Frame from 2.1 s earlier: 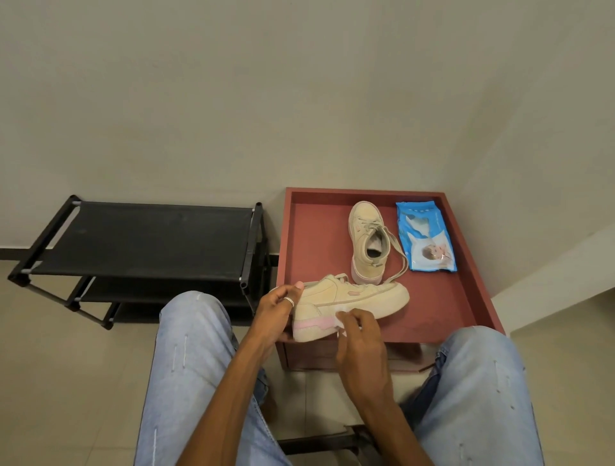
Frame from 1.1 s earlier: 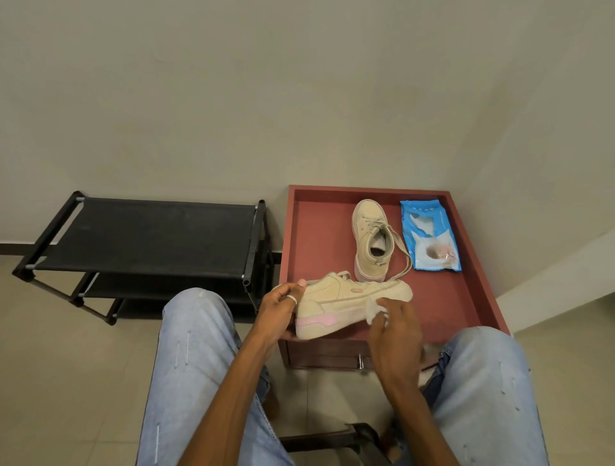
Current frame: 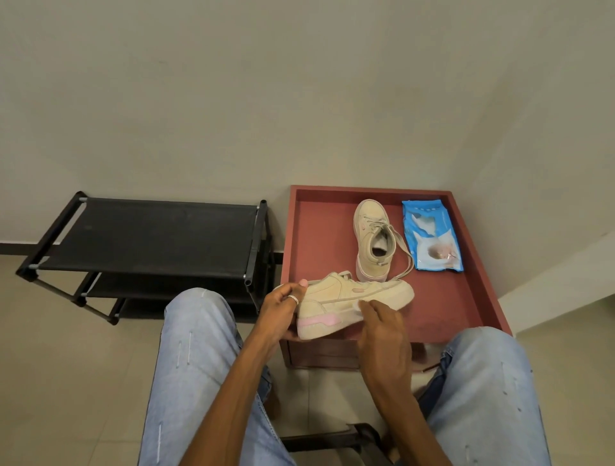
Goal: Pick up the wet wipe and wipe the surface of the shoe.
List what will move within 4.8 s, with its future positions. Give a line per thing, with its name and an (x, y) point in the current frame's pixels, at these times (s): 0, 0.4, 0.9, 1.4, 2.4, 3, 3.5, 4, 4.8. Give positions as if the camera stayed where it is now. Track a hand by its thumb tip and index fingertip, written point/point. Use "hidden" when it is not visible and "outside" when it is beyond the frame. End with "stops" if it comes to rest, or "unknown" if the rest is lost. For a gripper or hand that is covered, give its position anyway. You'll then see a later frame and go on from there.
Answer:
white wet wipe: (357, 307) (352, 317) (341, 319) (352, 314) (379, 311) (387, 312) (384, 311) (385, 312) (402, 302)
right hand: (371, 332)/(365, 306) (369, 328)/(355, 313) (355, 328)/(345, 315) (368, 325)/(355, 309) (391, 326)/(382, 308) (401, 329)/(391, 309) (397, 328)/(387, 308) (397, 329)/(389, 307) (417, 309)/(406, 296)

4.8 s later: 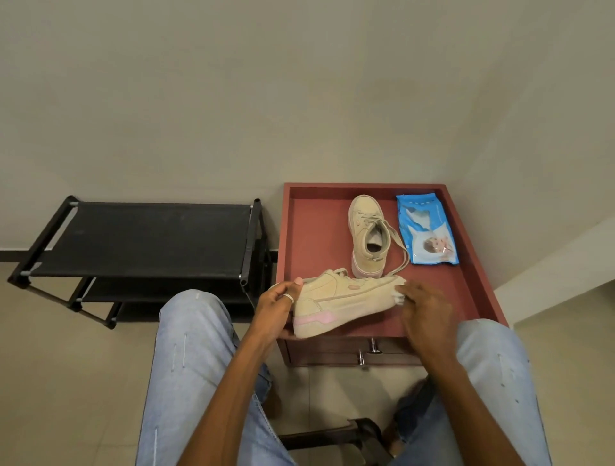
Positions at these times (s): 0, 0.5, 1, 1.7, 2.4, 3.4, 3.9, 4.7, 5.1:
white wet wipe: (398, 297) (379, 305) (370, 313) (397, 296) (404, 287) (409, 282) (406, 280) (394, 293) (410, 287)
right hand: (413, 303)/(402, 290) (390, 315)/(379, 299) (382, 318)/(369, 308) (409, 306)/(396, 290) (414, 292)/(402, 277) (413, 287)/(403, 275) (412, 284)/(397, 276) (406, 293)/(394, 280) (418, 290)/(414, 279)

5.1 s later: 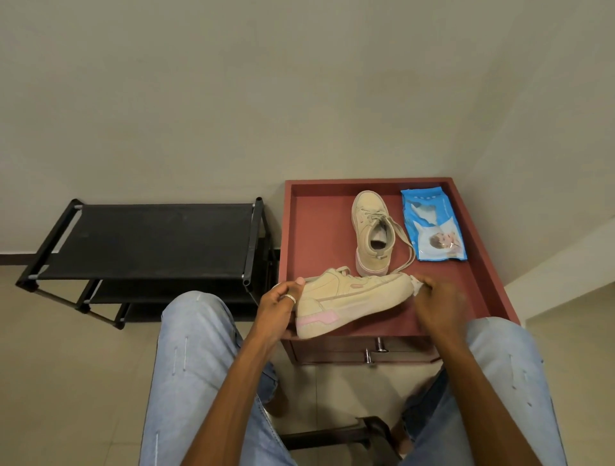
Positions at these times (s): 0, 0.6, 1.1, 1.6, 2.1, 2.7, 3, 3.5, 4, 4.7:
white wet wipe: (415, 285) (370, 298) (336, 309) (297, 321) (298, 322) (297, 330) (318, 322) (347, 309) (354, 313) (400, 293)
left hand: (301, 278)/(312, 287) (301, 278)/(311, 285) (301, 278)/(310, 290) (301, 278)/(311, 288) (301, 277)/(312, 287) (302, 279)/(313, 289) (301, 277)/(312, 286) (301, 278)/(312, 285) (301, 277)/(312, 284) (328, 301)/(315, 296)
right hand: (424, 287)/(419, 277) (373, 323)/(366, 297) (306, 341)/(297, 320) (310, 338)/(303, 321) (299, 351)/(293, 336) (308, 361)/(296, 339) (338, 339)/(323, 323) (358, 324)/(352, 308) (365, 323)/(353, 304) (415, 297)/(404, 282)

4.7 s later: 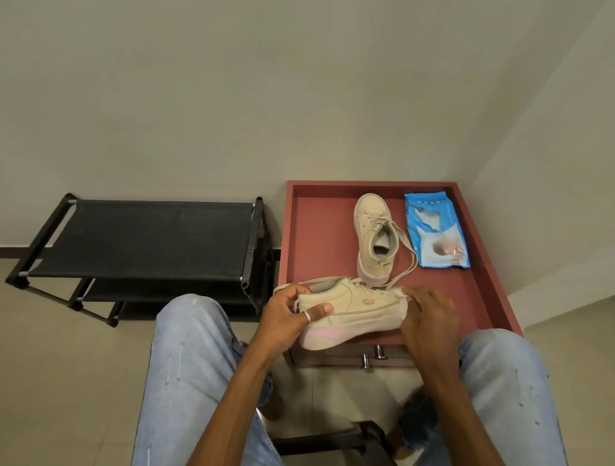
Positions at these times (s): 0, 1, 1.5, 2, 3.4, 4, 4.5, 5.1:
beige sneaker with pink trim: (350, 310) (352, 309) (348, 309) (374, 296) (362, 318) (368, 310) (364, 301) (342, 295)
white wet wipe: (403, 302) (367, 336) hidden hidden hidden hidden hidden (417, 302)
left hand: (330, 309)/(316, 303) (347, 326)/(332, 324) (414, 370)/(378, 324) (343, 300)/(316, 260) (325, 184)/(328, 190) (279, 260)/(304, 274) (320, 320)/(303, 284) (328, 309)/(291, 283)
right hand: (418, 307)/(408, 291) (364, 343)/(358, 318) unknown

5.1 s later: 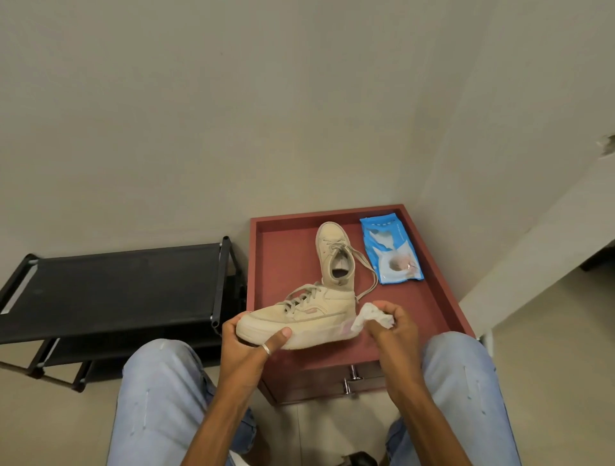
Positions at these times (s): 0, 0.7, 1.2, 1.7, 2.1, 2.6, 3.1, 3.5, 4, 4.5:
beige sneaker with pink trim: (303, 319) (297, 322) (293, 332) (303, 326) (304, 325) (306, 326) (308, 325) (308, 323) (310, 324) (311, 327)
white wet wipe: (372, 316) (323, 323) (303, 292) (280, 321) (276, 315) (284, 324) (285, 328) (281, 349) (264, 343) (286, 338)
left hand: (290, 334)/(255, 314) (297, 357)/(257, 316) (296, 365)/(263, 317) (288, 369)/(264, 319) (282, 366)/(264, 317) (291, 370)/(266, 316) (288, 370)/(266, 316) (284, 367)/(263, 318) (279, 370)/(265, 317) (283, 375)/(268, 318)
right hand: (366, 325)/(371, 307) (329, 319)/(322, 307) (316, 289)/(305, 269) (279, 323)/(268, 315) (291, 321)/(277, 313) (293, 327)/(280, 324) (294, 332)/(283, 329) (284, 351)/(274, 336) (279, 344)/(262, 335) (296, 339)/(284, 331)

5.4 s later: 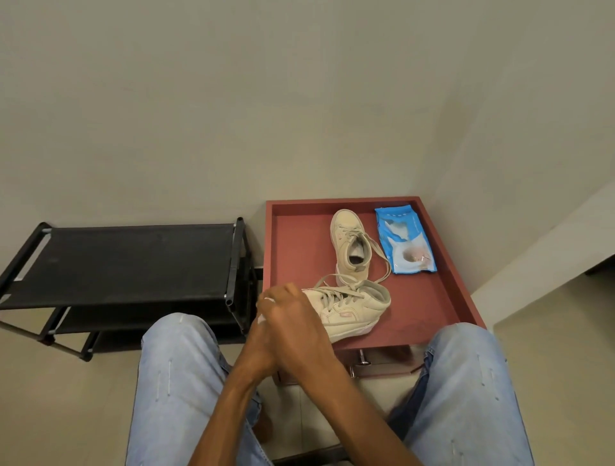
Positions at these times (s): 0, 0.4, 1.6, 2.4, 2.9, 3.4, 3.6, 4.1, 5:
beige sneaker with pink trim: (332, 310) (333, 309) (325, 305) (321, 313) stops
white wet wipe: (261, 318) (277, 299) (292, 310) (330, 308) (341, 303) (329, 304) (329, 306) (341, 299) (375, 295)
left hand: (284, 320)/(279, 312) (301, 317)/(289, 300) (299, 319)/(278, 286) (301, 331)/(279, 290) (296, 332)/(279, 293) (296, 332)/(278, 294) (295, 333)/(278, 296) (291, 328)/(276, 297) (294, 327)/(277, 296)
right hand: (289, 321)/(279, 313) (289, 323)/(276, 310) (304, 322)/(289, 310) (343, 330)/(330, 308) (346, 325)/(339, 307) (339, 332)/(329, 310) (340, 335)/(329, 314) (353, 321)/(340, 303) (382, 306)/(380, 289)

